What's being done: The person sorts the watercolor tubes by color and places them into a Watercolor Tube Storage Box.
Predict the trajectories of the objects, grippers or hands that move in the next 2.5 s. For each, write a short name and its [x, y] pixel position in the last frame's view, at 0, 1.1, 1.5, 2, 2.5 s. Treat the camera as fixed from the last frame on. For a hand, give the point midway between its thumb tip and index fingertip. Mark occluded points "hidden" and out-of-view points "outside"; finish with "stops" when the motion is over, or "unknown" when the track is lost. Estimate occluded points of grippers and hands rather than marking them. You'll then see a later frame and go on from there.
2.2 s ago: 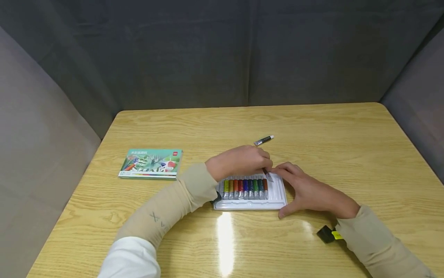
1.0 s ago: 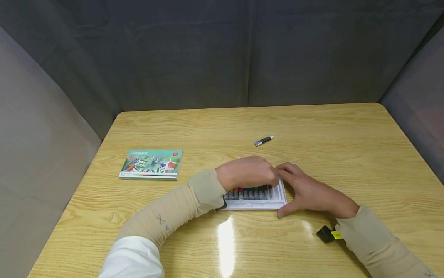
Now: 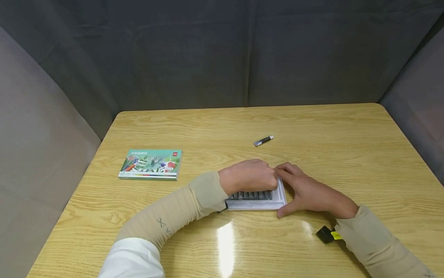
left hand: [275, 185] [271, 186] [271, 186] [270, 176] [262, 155]

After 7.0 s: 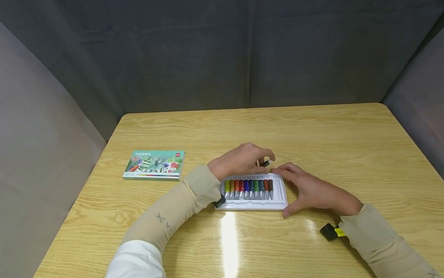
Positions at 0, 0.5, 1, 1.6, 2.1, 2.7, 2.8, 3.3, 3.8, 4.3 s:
black watercolor tube: [264, 164] [267, 177] [274, 179] [275, 182] [274, 188] stops
left hand: [277, 165] [280, 171] [282, 175] [284, 176] [281, 184] [279, 185] [278, 186] [280, 187] [280, 188] [277, 189]

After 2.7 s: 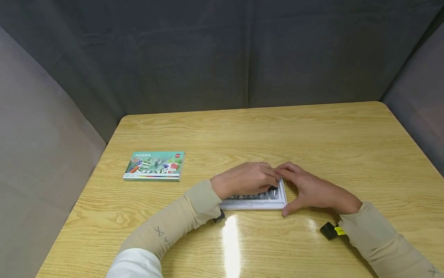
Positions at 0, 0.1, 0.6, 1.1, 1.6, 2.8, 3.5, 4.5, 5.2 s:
left hand: [279, 185] [278, 186] [280, 187] [280, 188] [277, 189] [274, 193] [271, 193] [269, 191] [243, 174]

